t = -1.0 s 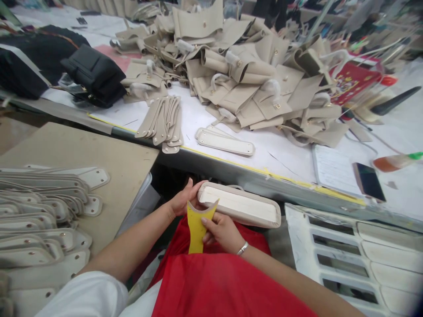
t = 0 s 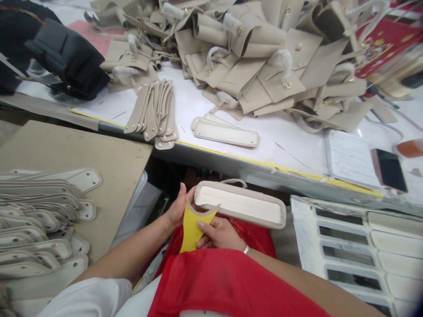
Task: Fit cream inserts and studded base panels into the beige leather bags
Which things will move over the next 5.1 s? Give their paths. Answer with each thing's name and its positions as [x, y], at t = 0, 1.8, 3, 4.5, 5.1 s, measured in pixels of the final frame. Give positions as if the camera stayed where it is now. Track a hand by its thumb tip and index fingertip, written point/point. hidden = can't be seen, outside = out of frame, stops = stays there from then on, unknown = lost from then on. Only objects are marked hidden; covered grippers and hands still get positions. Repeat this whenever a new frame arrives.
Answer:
yellow plastic forked tool: [193, 226] [190, 217] [196, 218] [300, 164] [311, 164]
beige leather bag with cream insert: [240, 205] [238, 202] [247, 200] [247, 215] [247, 215]
left hand: [185, 183]/[207, 182] [193, 185]/[205, 184] [202, 183]/[207, 179] [204, 197]/[205, 187] [214, 206]/[209, 184]
right hand: [197, 222]/[194, 225] [195, 208]/[189, 212] [204, 207]/[197, 214] [316, 164]/[318, 161] [298, 213]/[279, 204]

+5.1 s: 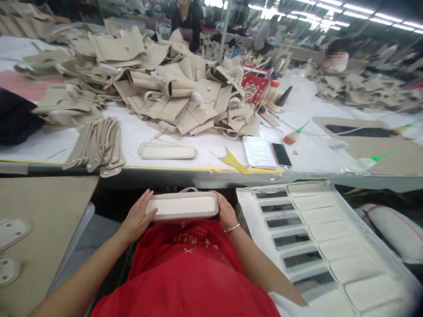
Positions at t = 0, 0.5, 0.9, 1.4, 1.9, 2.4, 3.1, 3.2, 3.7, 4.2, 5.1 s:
beige leather bag with cream insert: [183, 207] [187, 203] [191, 210] [186, 210] [194, 212] [186, 207] stops
studded beige base panel: [169, 152] [169, 152] [169, 152] [169, 152] [169, 152] [169, 152] [172, 145] [172, 144] [179, 147] [179, 178] [180, 206]
left hand: [156, 209]/[153, 193] [181, 217]/[182, 194] [175, 227]/[182, 194] [196, 226]/[197, 198] [177, 228]/[185, 194] [169, 178]/[168, 162] [152, 154]/[155, 148] [153, 154]/[155, 148] [161, 148]/[158, 151] [154, 179]/[152, 184] unknown
right hand: [218, 194]/[210, 193] [205, 217]/[200, 189] [207, 226]/[204, 199] [207, 229]/[204, 197] [208, 228]/[205, 197] [195, 158]/[193, 148] [193, 145]/[193, 146] [192, 141]/[192, 142] [196, 144]/[200, 143] [221, 179]/[222, 185] [221, 204]/[224, 213]

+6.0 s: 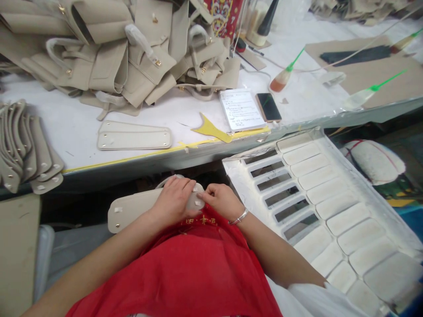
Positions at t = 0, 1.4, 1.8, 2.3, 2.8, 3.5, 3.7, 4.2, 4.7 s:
beige leather bag with cream insert: [159, 204] [150, 209] [151, 207] [152, 209] [152, 210] [154, 208] [153, 208] [144, 208] [144, 210]
studded beige base panel: [154, 206] [139, 209] [140, 206] [146, 208] [148, 208] [150, 206] [149, 206] [135, 208] [131, 212]
left hand: [198, 209]/[196, 184] [98, 211]/[99, 222] [103, 209]/[104, 219] [113, 209]/[109, 221] [115, 209]/[108, 221] [115, 209]/[111, 219] [115, 210]/[110, 220] [108, 209]/[108, 218] [103, 210]/[104, 218]
right hand: [199, 194]/[206, 200] [191, 193]/[201, 202] [190, 193]/[200, 202] [196, 193]/[204, 201] [196, 195]/[204, 202] [197, 195]/[205, 202] [196, 197]/[205, 202] [153, 215]/[151, 183] [122, 228]/[119, 202]

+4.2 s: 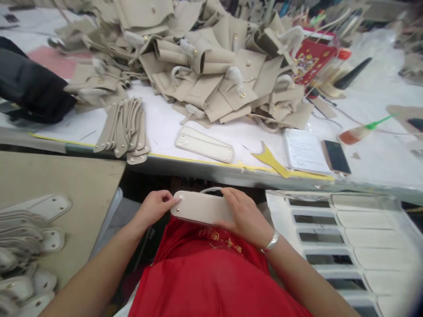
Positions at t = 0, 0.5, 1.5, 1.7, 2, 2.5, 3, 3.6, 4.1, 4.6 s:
left hand: [180, 199]/[173, 206] [176, 198]/[170, 204] [176, 198]/[167, 202] [174, 201]/[169, 196] [198, 228]/[204, 194] [200, 225]/[208, 198] [208, 220]/[209, 197] [202, 207]/[202, 197] [184, 202]/[184, 193] [190, 209]/[189, 185]
right hand: [217, 221]/[221, 191] [182, 219]/[186, 196] [173, 217]/[178, 192] [197, 225]/[198, 187] [222, 234]/[221, 197] [222, 231]/[222, 200] [219, 219]/[223, 200] [229, 210]/[229, 202] [245, 217]/[243, 208] [230, 222]/[234, 200]

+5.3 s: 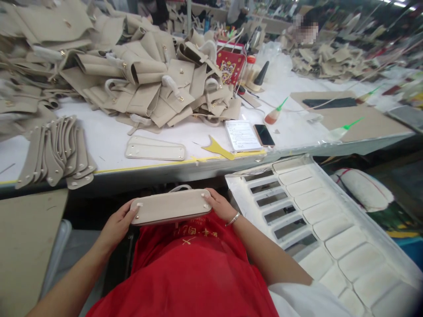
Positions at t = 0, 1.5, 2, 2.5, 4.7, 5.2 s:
beige leather bag with cream insert: [171, 210] [130, 187] [53, 241] [85, 267] hidden hidden
studded beige base panel: [171, 206] [107, 160] outside [53, 283] hidden hidden
left hand: [137, 206]/[138, 200] [105, 178]/[95, 155] unknown
right hand: [208, 194]/[203, 192] [219, 195]/[216, 190] [16, 271]/[65, 218] [91, 211]/[94, 208] [220, 180]/[221, 177] [183, 139]/[183, 145]

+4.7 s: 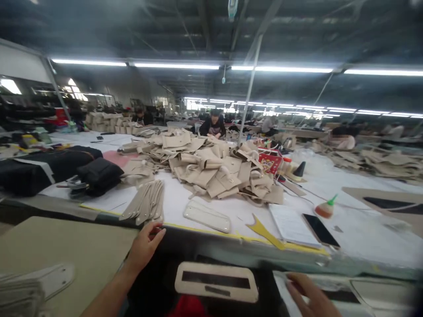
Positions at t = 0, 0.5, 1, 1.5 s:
beige leather bag with open bottom: [202, 180] [206, 177] [194, 168] [176, 218]
left hand: [166, 228]/[165, 223] [211, 186]/[206, 179] [183, 158]/[182, 160] [192, 163]/[191, 166]
right hand: [273, 270]/[272, 267] [234, 216]/[233, 221] [236, 211]/[235, 215] [224, 212]/[211, 219]

